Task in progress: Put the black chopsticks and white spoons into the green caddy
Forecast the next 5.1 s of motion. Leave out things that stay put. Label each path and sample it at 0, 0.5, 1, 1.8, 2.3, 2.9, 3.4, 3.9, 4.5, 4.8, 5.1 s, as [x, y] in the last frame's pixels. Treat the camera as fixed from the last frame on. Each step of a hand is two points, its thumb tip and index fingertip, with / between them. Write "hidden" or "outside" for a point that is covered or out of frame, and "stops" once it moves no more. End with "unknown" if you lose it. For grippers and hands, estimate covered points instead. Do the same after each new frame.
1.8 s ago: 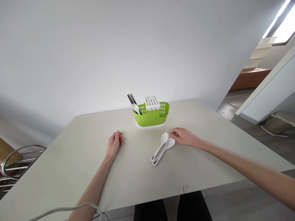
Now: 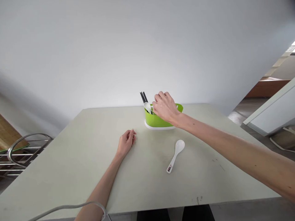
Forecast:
white spoon: [176, 155] [176, 155] [176, 155] [172, 165] [165, 94] [148, 111] [152, 113] [166, 110] [185, 105] [197, 102] [197, 102]
right hand: [156, 105]/[155, 108] [151, 104]/[151, 103] [159, 107]/[151, 105] [175, 147]/[174, 150] [171, 84]/[167, 84] [146, 113]/[147, 111] [150, 104]/[148, 103] [147, 105]/[146, 104] [144, 106]/[143, 102] [171, 103]/[168, 100] [174, 118]/[175, 108]

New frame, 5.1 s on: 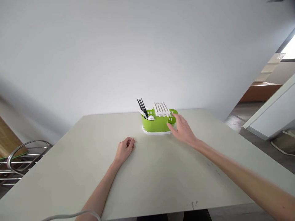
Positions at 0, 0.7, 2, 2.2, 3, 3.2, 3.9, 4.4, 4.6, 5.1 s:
green utensil caddy: [158, 122] [173, 118] [193, 112] stops
left hand: [135, 139]/[135, 144] [135, 139]/[135, 144] [142, 129]/[140, 135] [140, 128]/[134, 134] [132, 129]/[124, 136] stops
right hand: [169, 124]/[170, 114] [186, 131]/[183, 120] [160, 137]/[160, 131] [160, 136]/[160, 130] [162, 138]/[160, 131] [168, 144]/[165, 136] [205, 131]/[207, 120] [201, 125]/[205, 113] [200, 127]/[204, 114] [199, 130]/[205, 115]

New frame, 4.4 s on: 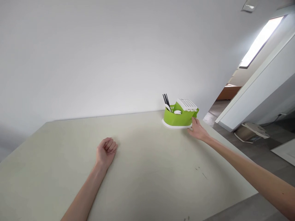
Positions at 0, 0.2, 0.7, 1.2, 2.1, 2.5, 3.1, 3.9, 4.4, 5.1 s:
green utensil caddy: [180, 116] [180, 116] [180, 116] [180, 116] [180, 118] [180, 118] [177, 119] [163, 125] [151, 132] [149, 132]
bunch of black chopsticks: [167, 102] [167, 102] [167, 102] [167, 102] [167, 102] [167, 102] [167, 102] [167, 102] [167, 102] [134, 116]
left hand: [112, 138]/[104, 148] [112, 138]/[104, 148] [112, 138]/[105, 148] [112, 139]/[105, 148] [112, 139]/[105, 149] [113, 139]/[106, 148] [114, 138]/[107, 147] [115, 137]/[107, 147] [115, 137]/[108, 146] [129, 103]/[127, 111]
right hand: [187, 127]/[190, 115] [187, 130]/[189, 117] [186, 133]/[191, 118] [185, 131]/[191, 118] [184, 131]/[191, 119] [183, 132]/[191, 120] [181, 134]/[189, 122] [172, 143]/[177, 127] [162, 152]/[165, 135] [180, 153]/[178, 144]

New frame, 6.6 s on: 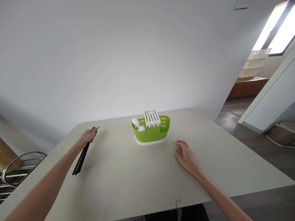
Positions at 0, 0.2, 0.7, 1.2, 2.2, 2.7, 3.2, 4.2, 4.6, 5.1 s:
bunch of black chopsticks: hidden [85, 159] [76, 170] [77, 170] [81, 171] stops
white spoon: [142, 130] [142, 130] [142, 130] [142, 130] [142, 130] [137, 127] [116, 113] [108, 163] [112, 160] [110, 162]
white spoon: [142, 128] [142, 128] [142, 128] [142, 128] [142, 128] [138, 125] [115, 111] [105, 164] [108, 161] [105, 162]

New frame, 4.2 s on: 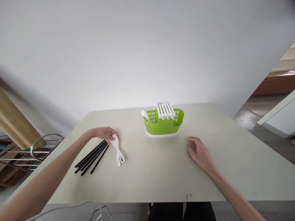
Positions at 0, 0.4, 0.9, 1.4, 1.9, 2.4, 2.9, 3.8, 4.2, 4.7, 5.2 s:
white spoon: [146, 115] [146, 115] [146, 115] [146, 115] [146, 115] [147, 116] [148, 115] [129, 116] [126, 141] [128, 141] [123, 150]
left hand: [116, 141]/[118, 142] [119, 139]/[123, 136] [112, 140]/[117, 136] [111, 143]/[113, 138] [119, 136]/[120, 132] [148, 111]/[142, 114] [151, 114]/[143, 113] [134, 115]/[129, 120] [133, 140]/[129, 141] [132, 142]/[127, 142] [172, 117]/[171, 105]

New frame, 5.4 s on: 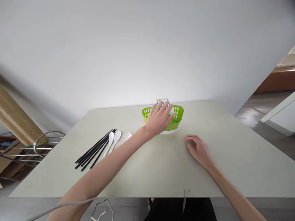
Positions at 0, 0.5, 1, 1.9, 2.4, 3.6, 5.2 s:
green utensil caddy: [163, 119] [143, 115] [123, 114] [119, 114] stops
bunch of black chopsticks: [96, 150] [96, 150] [96, 150] [96, 150] [96, 150] [95, 141] [97, 143]
left hand: [174, 115]/[174, 105] [145, 109]/[147, 102] [120, 108]/[122, 101] [140, 155]/[143, 154] [141, 156]/[143, 155] [99, 153]/[99, 149] [85, 155]/[89, 157]
right hand: [189, 143]/[185, 142] [188, 142]/[185, 143] [188, 143]/[185, 143] [187, 143]/[185, 144] [188, 143]/[185, 144] [181, 141]/[180, 139] [190, 147]/[191, 136]

